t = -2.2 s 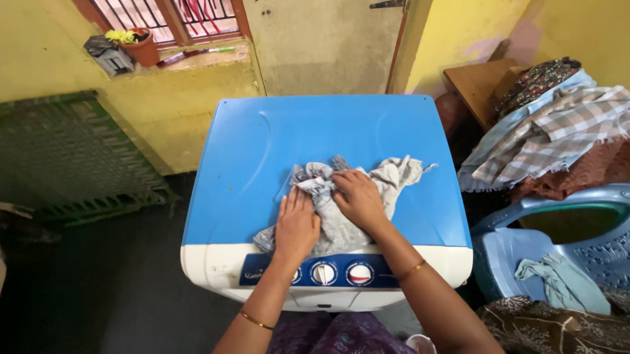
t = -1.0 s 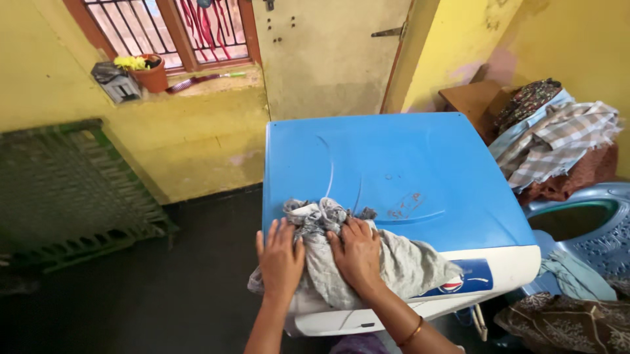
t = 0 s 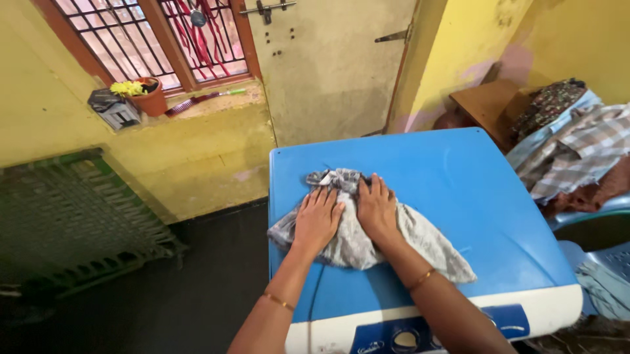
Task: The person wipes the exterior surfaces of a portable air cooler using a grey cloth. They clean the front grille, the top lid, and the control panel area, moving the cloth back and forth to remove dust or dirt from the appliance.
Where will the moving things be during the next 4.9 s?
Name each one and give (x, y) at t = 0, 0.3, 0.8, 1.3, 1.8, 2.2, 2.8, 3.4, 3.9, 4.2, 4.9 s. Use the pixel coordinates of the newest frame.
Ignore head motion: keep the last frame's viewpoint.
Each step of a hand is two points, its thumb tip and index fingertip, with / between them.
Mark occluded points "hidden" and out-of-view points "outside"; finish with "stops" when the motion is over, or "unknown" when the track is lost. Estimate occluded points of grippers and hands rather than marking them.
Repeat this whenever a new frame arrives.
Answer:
grey cloth: (356, 224) (350, 192) (305, 182) (306, 195) (300, 236) (309, 291) (309, 261) (306, 188) (305, 185) (304, 196) (295, 284)
left hand: (342, 204)/(334, 189) (334, 173)/(325, 161) (273, 169)/(262, 161) (271, 199)/(264, 197) (288, 273)/(255, 249) (300, 334)/(260, 308) (300, 280)/(264, 252) (285, 192)/(259, 175) (279, 181)/(261, 166) (279, 209)/(263, 192) (276, 315)/(254, 293)
right hand: (359, 195)/(365, 178) (353, 165)/(357, 151) (289, 165)/(293, 150) (277, 181)/(277, 166) (262, 236)/(259, 218) (276, 292)/(267, 271) (296, 244)/(296, 227) (285, 170)/(290, 157) (287, 165)/(291, 156) (287, 184)/(291, 172) (275, 273)/(278, 250)

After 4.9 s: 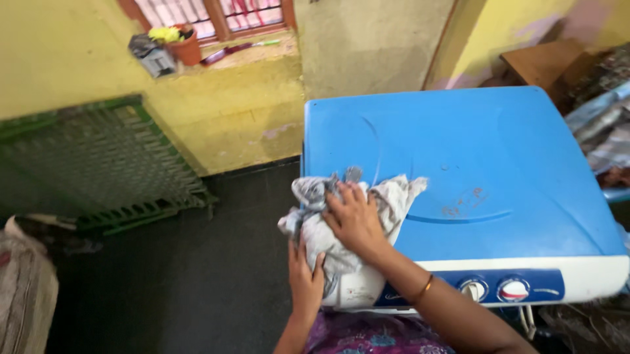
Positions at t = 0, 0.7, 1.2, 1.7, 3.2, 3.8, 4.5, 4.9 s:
grey cloth: (343, 226) (401, 237) (519, 236) (557, 228) (495, 112) (498, 112) (536, 189) (510, 204)
left hand: (323, 253)/(303, 232) (403, 257)/(390, 227) (529, 264)/(512, 227) (588, 259)/(582, 214) (522, 105)/(512, 83) (524, 109)/(513, 85) (538, 204)/(539, 170) (510, 217)/(494, 185)
right hand: (325, 215)/(328, 194) (420, 225)/(428, 214) (546, 221)/(557, 205) (606, 227)/(616, 227) (520, 99)/(521, 108) (525, 101)/(525, 100) (561, 196)/(573, 178) (520, 203)/(525, 184)

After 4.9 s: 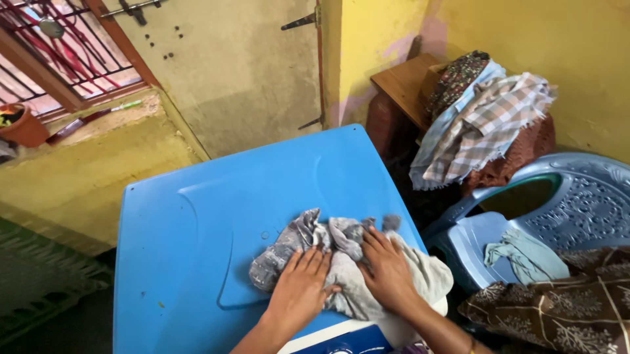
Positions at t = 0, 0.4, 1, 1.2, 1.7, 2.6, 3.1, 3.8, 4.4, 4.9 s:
grey cloth: (346, 267) (321, 209) (309, 208) (307, 240) (292, 278) (301, 178) (302, 166) (294, 235) (261, 194) (226, 211)
left hand: (341, 286)/(327, 251) (314, 219)/(292, 188) (298, 223)/(283, 195) (297, 263)/(278, 230) (276, 299)/(247, 261) (295, 181)/(277, 160) (291, 171)/(279, 151) (279, 254)/(272, 225) (247, 199)/(230, 176) (211, 222)/(197, 200)
right hand: (359, 263)/(364, 241) (318, 196)/(321, 174) (308, 199)/(318, 171) (308, 229)/(316, 201) (317, 285)/(323, 239) (314, 166)/(332, 148) (320, 150)/(324, 137) (309, 228)/(314, 202) (271, 180)/(286, 159) (233, 197)/(236, 176)

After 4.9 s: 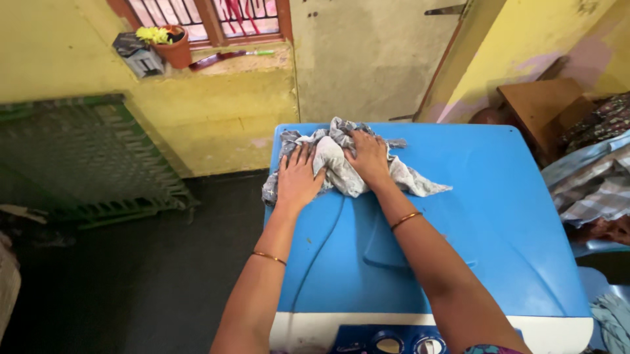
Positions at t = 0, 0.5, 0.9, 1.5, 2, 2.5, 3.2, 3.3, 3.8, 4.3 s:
grey cloth: (337, 163) (322, 221) (314, 283) (305, 182) (301, 174) (362, 198) (390, 236) (375, 241) (349, 279) (451, 287)
left hand: (324, 170)/(313, 146) (310, 245)/(301, 215) (303, 311)/(293, 269) (295, 188)/(279, 168) (287, 180)/(273, 158) (363, 215)/(355, 183) (380, 259)/(378, 222) (362, 267)/(359, 229) (341, 300)/(344, 264) (454, 313)/(446, 270)
right hand: (345, 152)/(352, 132) (335, 220)/(332, 192) (332, 279)/(323, 250) (306, 165)/(304, 147) (302, 160)/(303, 140) (384, 186)/(384, 162) (420, 234)/(421, 208) (397, 242)/(396, 214) (380, 282)/(372, 255) (481, 273)/(475, 256)

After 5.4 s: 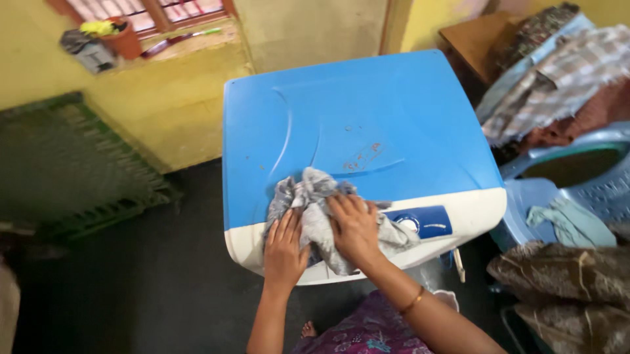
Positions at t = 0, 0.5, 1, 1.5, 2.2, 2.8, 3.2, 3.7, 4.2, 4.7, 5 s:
grey cloth: (325, 220) (358, 213) (394, 208) (318, 235) (311, 229) (264, 246) (264, 264) (270, 230) (312, 217) (417, 195) (422, 197)
left hand: (310, 245)/(302, 217) (357, 237)/(350, 210) (386, 231)/(382, 204) (291, 255)/(279, 238) (286, 265)/(279, 242) (235, 269)/(220, 267) (249, 287)/(233, 279) (258, 243)/(228, 225) (324, 220)/(308, 202) (429, 211)/(413, 186) (428, 213)/(431, 190)
right hand: (333, 218)/(331, 196) (381, 211)/(380, 192) (415, 202)/(418, 192) (304, 225)/(299, 208) (307, 231)/(292, 210) (255, 228)/(248, 204) (260, 269)/(245, 261) (284, 204)/(277, 189) (335, 205)/(326, 192) (441, 182)/(433, 167) (457, 195)/(452, 178)

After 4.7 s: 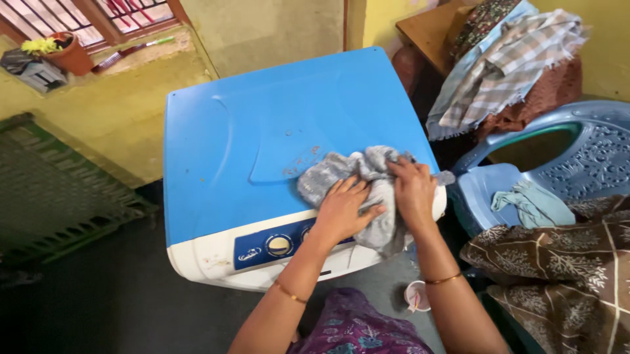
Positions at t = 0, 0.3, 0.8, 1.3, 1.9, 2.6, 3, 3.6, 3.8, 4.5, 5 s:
grey cloth: (374, 193) (380, 195) (379, 231) (328, 203) (338, 230) (332, 265) (317, 239) (323, 274) (308, 257) (300, 288) (275, 255)
left hand: (384, 210)/(369, 184) (384, 211)/(387, 187) (367, 254)/(370, 244) (319, 219)/(307, 187) (325, 255)/(337, 236) (321, 286)/(327, 271) (302, 260)/(301, 233) (306, 286)/(310, 271) (292, 265)/(293, 254) (291, 299)/(291, 279) (273, 273)/(268, 251)
right hand: (398, 178)/(390, 164) (415, 190)/(409, 174) (411, 227)/(400, 218) (346, 194)/(343, 174) (357, 241)/(347, 227) (348, 275)/(342, 261) (335, 243)/(329, 214) (342, 275)/(334, 259) (338, 262)/(334, 242) (324, 291)/(310, 275) (296, 265)/(284, 243)

